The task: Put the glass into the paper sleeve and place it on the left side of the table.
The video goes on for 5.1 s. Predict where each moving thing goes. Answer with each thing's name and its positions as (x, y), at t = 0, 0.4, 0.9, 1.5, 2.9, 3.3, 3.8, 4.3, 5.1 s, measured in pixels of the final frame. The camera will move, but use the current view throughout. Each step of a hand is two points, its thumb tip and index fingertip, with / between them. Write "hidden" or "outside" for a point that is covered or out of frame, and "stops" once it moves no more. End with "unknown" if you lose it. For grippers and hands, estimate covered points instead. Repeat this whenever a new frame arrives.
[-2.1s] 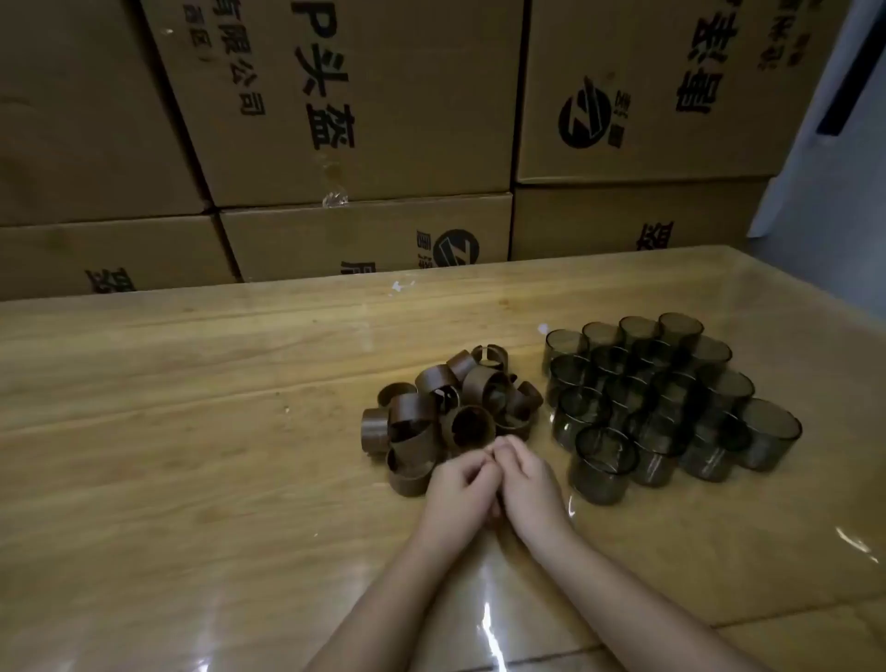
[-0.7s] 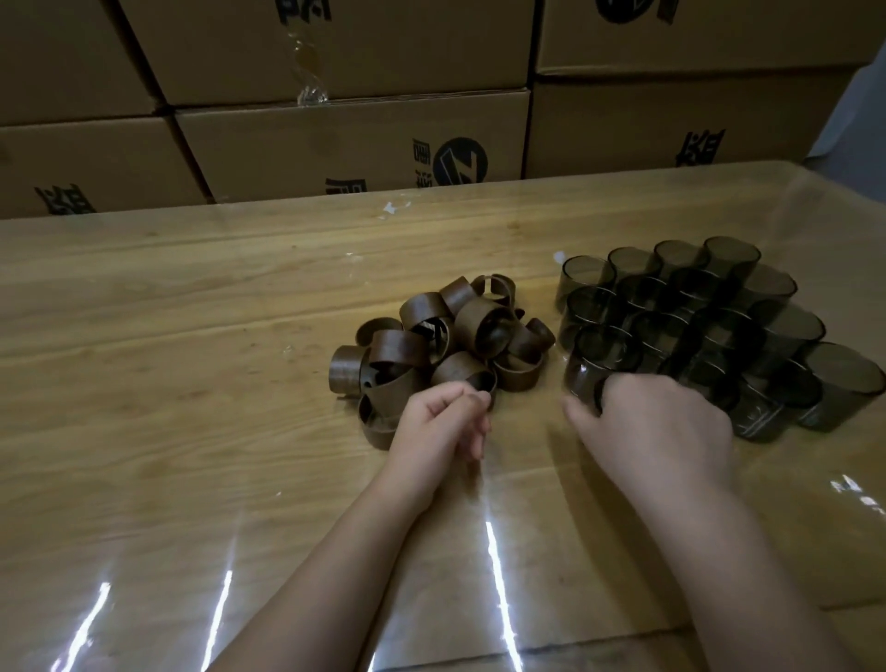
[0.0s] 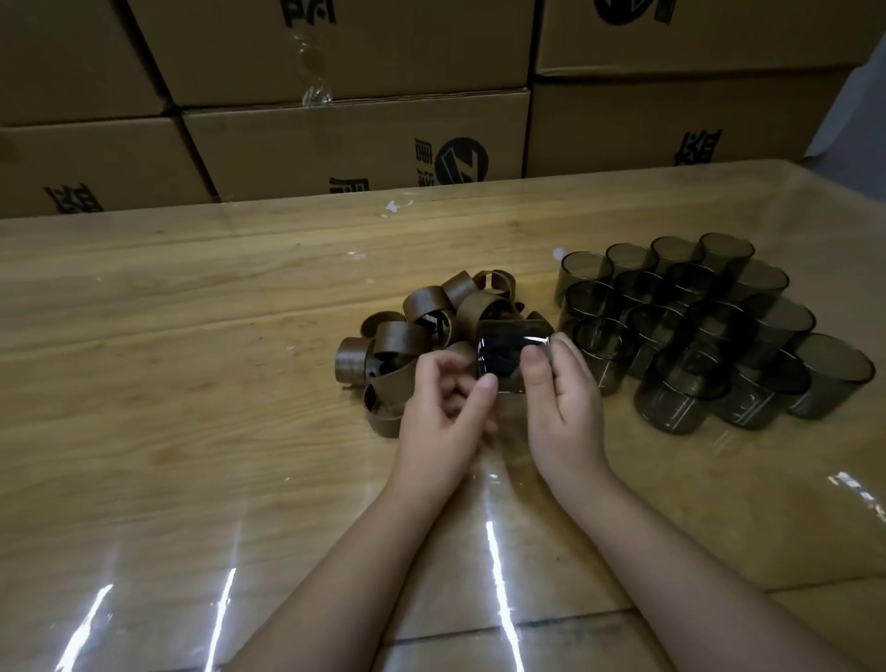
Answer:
smoky glass cup: (514, 352) (490, 359) (456, 340) (447, 332) (457, 335) (483, 345) (438, 328) (482, 340) (460, 339)
left hand: (494, 375)/(479, 362) (507, 379)/(477, 328) (448, 331)/(466, 343) (458, 337)/(441, 324) (477, 360)/(431, 314) (493, 371)/(457, 320) (467, 345)/(409, 304) (510, 366)/(448, 300) (468, 358)/(411, 280)
right hand: (527, 345)/(514, 371) (511, 352)/(485, 362) (478, 369)/(489, 310) (472, 379)/(486, 315) (493, 373)/(501, 314) (495, 360)/(508, 299) (513, 364)/(494, 325) (517, 362)/(518, 303) (470, 359)/(481, 296)

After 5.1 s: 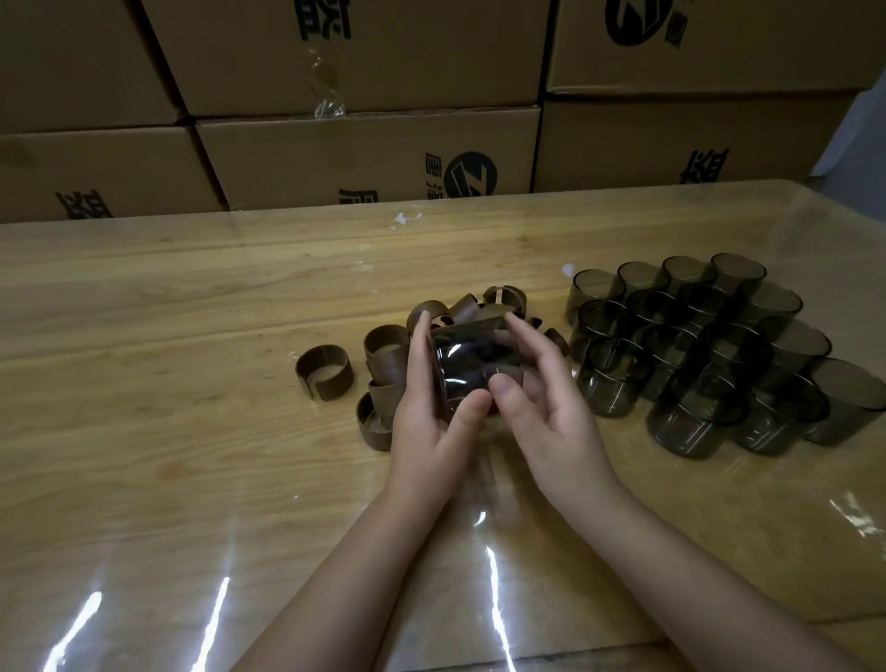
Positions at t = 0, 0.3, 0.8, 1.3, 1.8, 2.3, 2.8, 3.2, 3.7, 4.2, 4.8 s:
smoky glass cup: (478, 362) (475, 262) (478, 277) (502, 303) (504, 315) (510, 321) (525, 306) (479, 300) (471, 292) (451, 280) (455, 267)
left hand: (487, 381)/(428, 300) (483, 284)/(424, 207) (461, 296)/(431, 249) (476, 307)/(466, 265) (472, 320)/(468, 279) (480, 290)/(488, 254) (509, 298)/(530, 275) (470, 273)/(475, 256) (443, 243)/(463, 240) (448, 248)/(459, 229) (440, 227)/(474, 225)
right hand: (487, 381)/(499, 318) (481, 270)/(486, 202) (473, 296)/(496, 244) (494, 330)/(530, 276) (488, 352)/(533, 282) (491, 337)/(537, 278) (523, 314)/(527, 284) (492, 274)/(477, 258) (468, 248)/(445, 251) (461, 232)/(439, 236) (489, 217)/(457, 218)

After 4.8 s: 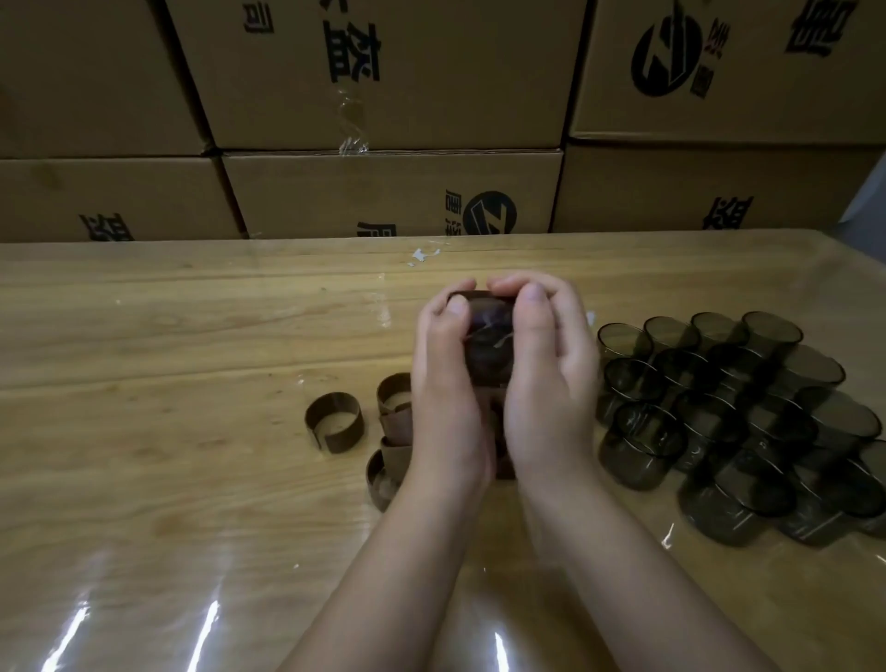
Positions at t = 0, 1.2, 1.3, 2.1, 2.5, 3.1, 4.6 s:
smoky glass cup: (485, 338) (425, 349) (443, 337) (440, 358) (447, 376) (427, 379) (441, 323)
brown paper sleeve: (334, 421) (334, 421) (334, 421) (398, 279) (419, 287) (460, 307) (460, 280)
left hand: (471, 298)/(504, 290) (350, 275)/(415, 276) (366, 287)/(398, 295) (382, 279)/(426, 295) (399, 286)/(443, 327) (366, 307)/(417, 319) (434, 280)/(446, 281)
right hand: (524, 289)/(489, 289) (390, 384)/(418, 301) (411, 364)/(444, 291) (420, 363)/(433, 328) (456, 306)/(465, 325) (454, 336)/(454, 335) (460, 339)/(450, 326)

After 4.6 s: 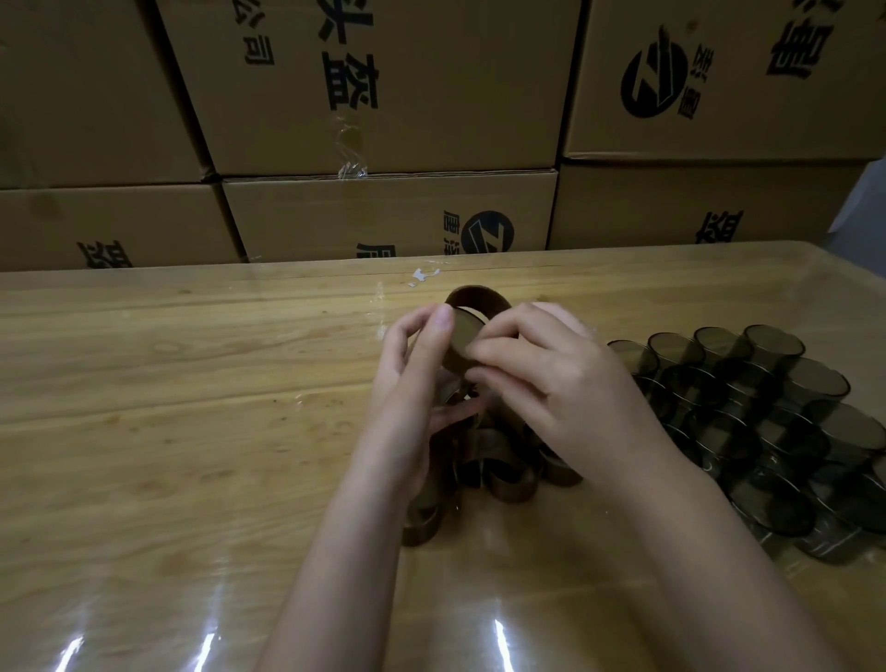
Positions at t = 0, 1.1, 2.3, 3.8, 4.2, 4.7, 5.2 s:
smoky glass cup: (454, 349) (476, 354) (521, 363) (482, 314) (484, 316) (489, 332) (489, 329)
brown paper sleeve: (479, 310) (522, 339) (554, 357) (483, 329) (485, 331) (493, 356) (494, 353)
left hand: (449, 308)/(456, 306) (505, 349)/(487, 304) (558, 372)/(529, 315) (431, 312)/(486, 328) (437, 306)/(477, 324) (449, 317)/(503, 332) (451, 318)/(505, 335)
right hand: (475, 366)/(463, 352) (548, 290)/(514, 361) (581, 287)/(535, 328) (530, 303)/(493, 311) (527, 306)/(493, 315) (534, 302)/(494, 309) (540, 302)/(518, 290)

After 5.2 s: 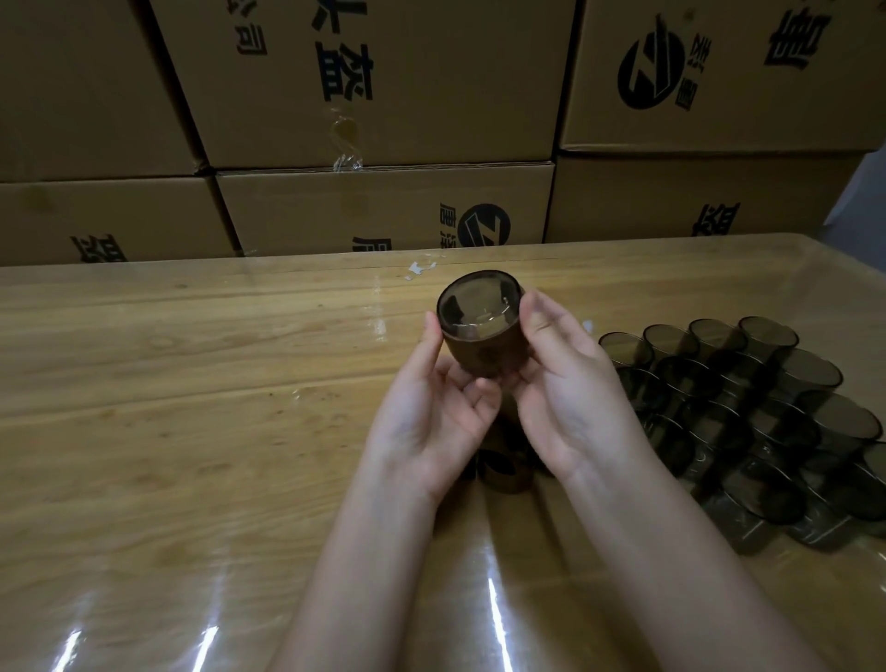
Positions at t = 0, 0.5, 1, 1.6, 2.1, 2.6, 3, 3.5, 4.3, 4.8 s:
smoky glass cup: (483, 320) (515, 353) (496, 310) (478, 318) (475, 315) (475, 313) (477, 313) (470, 310) (474, 320) (471, 318)
brown paper sleeve: (487, 344) (516, 356) (496, 310) (478, 320) (475, 317) (475, 313) (477, 313) (470, 310) (474, 320) (471, 321)
left hand: (445, 309)/(500, 326) (505, 333)/(507, 319) (456, 307)/(478, 282) (466, 332)/(446, 267) (463, 327)/(449, 270) (457, 317)/(446, 268) (463, 318)/(458, 283) (473, 339)/(472, 297) (475, 345)/(444, 267) (472, 347)/(444, 288)
right hand: (533, 293)/(512, 281) (496, 336)/(479, 269) (530, 297)/(509, 257) (489, 329)/(495, 259) (488, 323)/(490, 261) (490, 320)/(491, 257) (489, 330)/(497, 257) (489, 332)/(498, 261) (494, 335)/(492, 267) (490, 326)/(517, 251)

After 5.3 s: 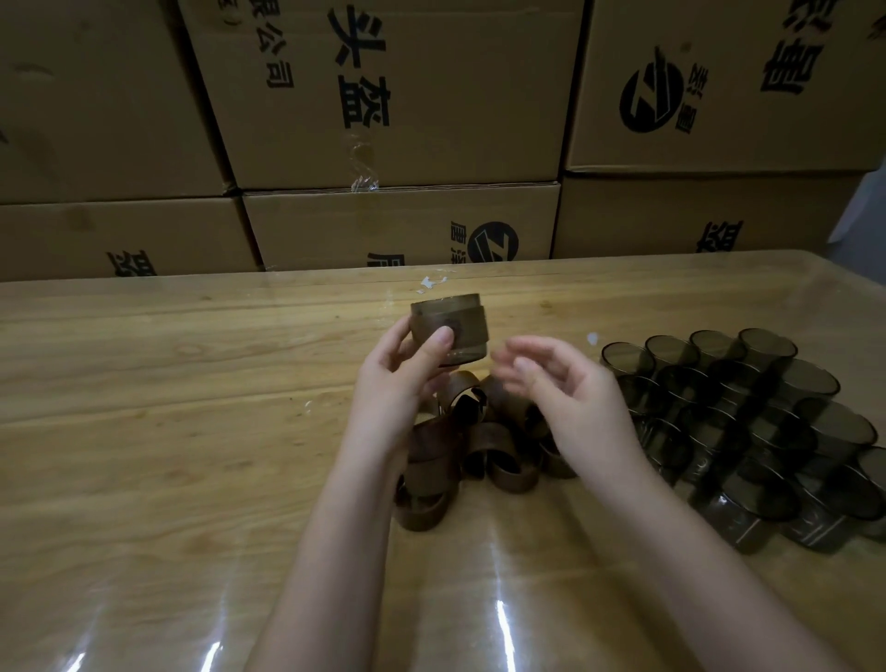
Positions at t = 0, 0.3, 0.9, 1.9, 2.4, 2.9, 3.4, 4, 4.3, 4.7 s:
smoky glass cup: (450, 330) (400, 332) (393, 321) stops
brown paper sleeve: (450, 333) (399, 334) (394, 328) stops
left hand: (450, 334)/(435, 308) (399, 335)/(380, 321) (400, 332)/(371, 314) (411, 341)/(379, 313) (407, 336)/(384, 309) (404, 334)/(377, 307) (401, 334)/(374, 313) (402, 337)/(379, 314) (369, 348)/(366, 338) (425, 421)/(445, 414)
right hand: (511, 365)/(499, 341) (478, 494)/(466, 519) (479, 483)/(465, 493) (482, 488)/(468, 499) (479, 495)/(468, 506) (479, 500)/(468, 509) (479, 497)/(467, 507) (479, 497)/(467, 507) (478, 496)/(465, 509) (545, 454)/(546, 479)

